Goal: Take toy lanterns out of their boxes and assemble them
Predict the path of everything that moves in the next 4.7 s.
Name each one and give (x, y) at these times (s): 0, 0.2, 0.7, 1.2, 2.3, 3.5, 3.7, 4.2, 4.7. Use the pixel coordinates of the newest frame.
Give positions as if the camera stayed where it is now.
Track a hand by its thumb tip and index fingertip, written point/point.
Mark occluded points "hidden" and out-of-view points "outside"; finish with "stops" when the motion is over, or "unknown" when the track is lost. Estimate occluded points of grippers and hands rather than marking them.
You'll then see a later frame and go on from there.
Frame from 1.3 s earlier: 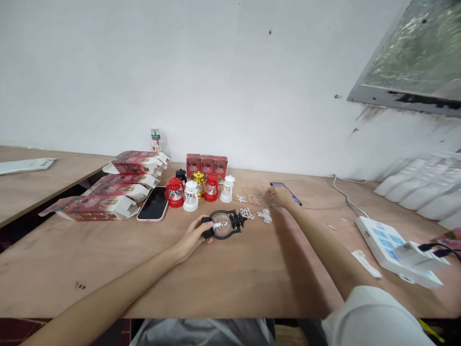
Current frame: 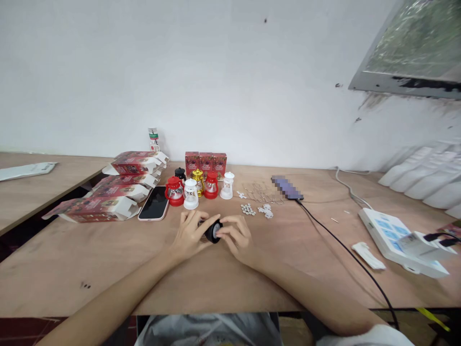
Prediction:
left hand: (217, 234)/(218, 216) (215, 233)/(216, 215) (213, 230)/(216, 213) (214, 232)/(218, 214) (211, 230)/(216, 214) (216, 234)/(213, 222) (217, 237)/(214, 225) (217, 239)/(216, 228) (218, 241)/(216, 230)
right hand: (220, 234)/(216, 238) (254, 198)/(249, 200) (245, 190)/(242, 189) (225, 225)/(219, 227) (230, 213)/(227, 218) (220, 232)/(217, 233) (218, 234)/(218, 237) (219, 236)/(219, 239) (220, 239)/(220, 240)

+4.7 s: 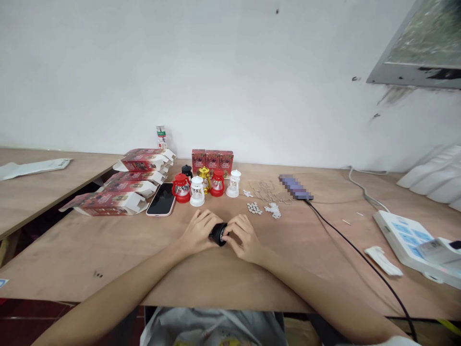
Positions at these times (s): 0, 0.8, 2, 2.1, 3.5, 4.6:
black toy lantern: (218, 234) (219, 230) (210, 193) (219, 190) (211, 193) (211, 193)
red lantern box: (227, 161) (227, 161) (227, 161) (227, 161) (226, 161) (223, 206)
left hand: (223, 238)/(221, 227) (223, 234)/(221, 223) (223, 207)/(228, 205) (223, 206)/(229, 207) (223, 220)/(228, 216) (209, 206)/(211, 204)
right hand: (225, 235)/(225, 237) (226, 231)/(222, 235) (239, 214)/(236, 218) (248, 205)/(249, 207) (224, 164)/(224, 154) unknown

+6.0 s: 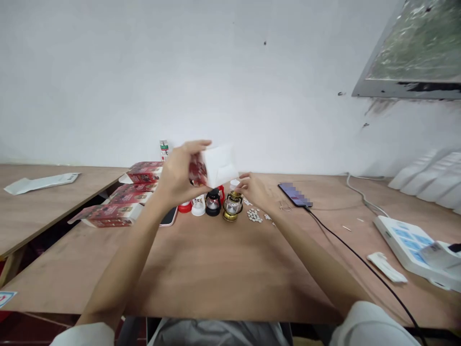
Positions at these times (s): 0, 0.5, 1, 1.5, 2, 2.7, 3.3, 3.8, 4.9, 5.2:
bronze toy lantern: (233, 204) (230, 208) (230, 208) (230, 208) (230, 208) (230, 208) (230, 208) (230, 202) (217, 171) (218, 172)
red lantern box: (211, 167) (206, 168) (206, 167) (203, 167) (198, 175) (142, 174) (150, 167) stops
left hand: (215, 182)/(207, 146) (212, 177)/(211, 160) (208, 176)/(212, 162) (211, 176)/(214, 159) (210, 181)/(202, 168) (152, 184)/(156, 168) (159, 172)/(149, 154) (213, 190)/(214, 166) (219, 188)/(216, 168) (216, 186)/(216, 170)
right hand: (237, 189)/(236, 192) (235, 165)/(231, 177) (244, 165)/(229, 170) (231, 174)/(219, 174) (253, 165)/(259, 131) (267, 161)/(273, 126) (237, 203)/(227, 188) (233, 198)/(230, 192) (219, 187)/(222, 182) (216, 190)/(220, 190)

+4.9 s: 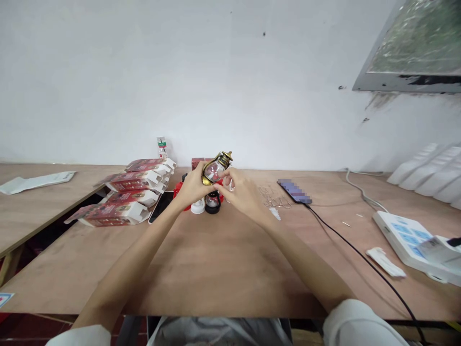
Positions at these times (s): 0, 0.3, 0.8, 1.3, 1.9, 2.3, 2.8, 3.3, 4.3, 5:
bronze toy lantern: (215, 169) (216, 170) (216, 170) (210, 170) (207, 174) (201, 181) (219, 195) (232, 193) (232, 199) (228, 190)
thin wire lantern handle: hidden hidden hidden (225, 180) (222, 190) (221, 198) (232, 176) (240, 176) (242, 179) (246, 170)
left hand: (217, 186)/(214, 166) (215, 185)/(214, 168) (214, 184)/(212, 167) (205, 181)/(201, 170) (201, 181)/(198, 174) (191, 185)/(197, 180) (212, 202)/(206, 198) (227, 205)/(222, 196) (224, 214)/(218, 208) (234, 208)/(229, 206)
right hand: (218, 185)/(220, 179) (215, 189)/(219, 188) (227, 173)/(228, 177) (226, 198)/(223, 187) (233, 239)/(210, 200) (245, 229)/(228, 209) (235, 171)/(225, 171) (248, 162)/(232, 169) (239, 170)/(241, 181) (247, 161)/(246, 168)

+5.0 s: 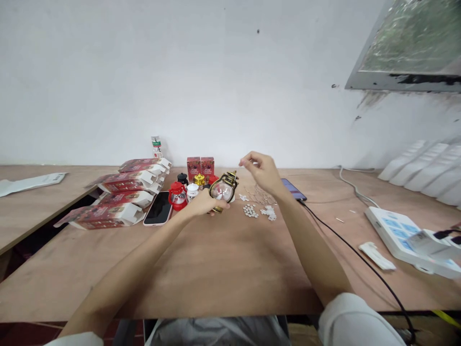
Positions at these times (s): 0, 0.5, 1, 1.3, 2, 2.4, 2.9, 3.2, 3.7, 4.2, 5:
bronze toy lantern: (223, 189) (232, 212) (232, 211) (232, 211) (220, 207) (217, 205) (225, 211) (225, 210) (225, 209) (231, 215) (230, 215)
left hand: (230, 208)/(225, 205) (240, 226)/(235, 218) (241, 225)/(235, 218) (241, 226)/(234, 219) (236, 217)/(230, 216) (225, 207)/(233, 221) (228, 209)/(237, 226) (230, 211)/(237, 224) (233, 215)/(236, 222) (233, 213)/(238, 233) (230, 205)/(232, 225)
right hand: (242, 160)/(241, 167) (279, 175)/(279, 178) (275, 185)/(273, 186) (275, 191)/(272, 191) (245, 214)/(246, 204) (235, 223)/(228, 221) (234, 223)/(231, 226) (236, 223)/(231, 226) (243, 221)/(239, 223) (245, 193)/(245, 196) (234, 224)/(229, 225)

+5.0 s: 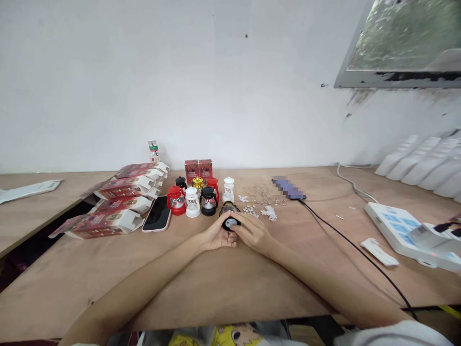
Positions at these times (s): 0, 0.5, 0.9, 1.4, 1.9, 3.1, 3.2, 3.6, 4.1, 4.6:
right hand: (235, 227)/(230, 228) (238, 228)/(234, 230) (237, 228)/(236, 226) (236, 226)/(236, 226) (237, 226)/(233, 223) (236, 225)/(236, 226) (236, 224)/(234, 225) (236, 224)/(232, 216) stops

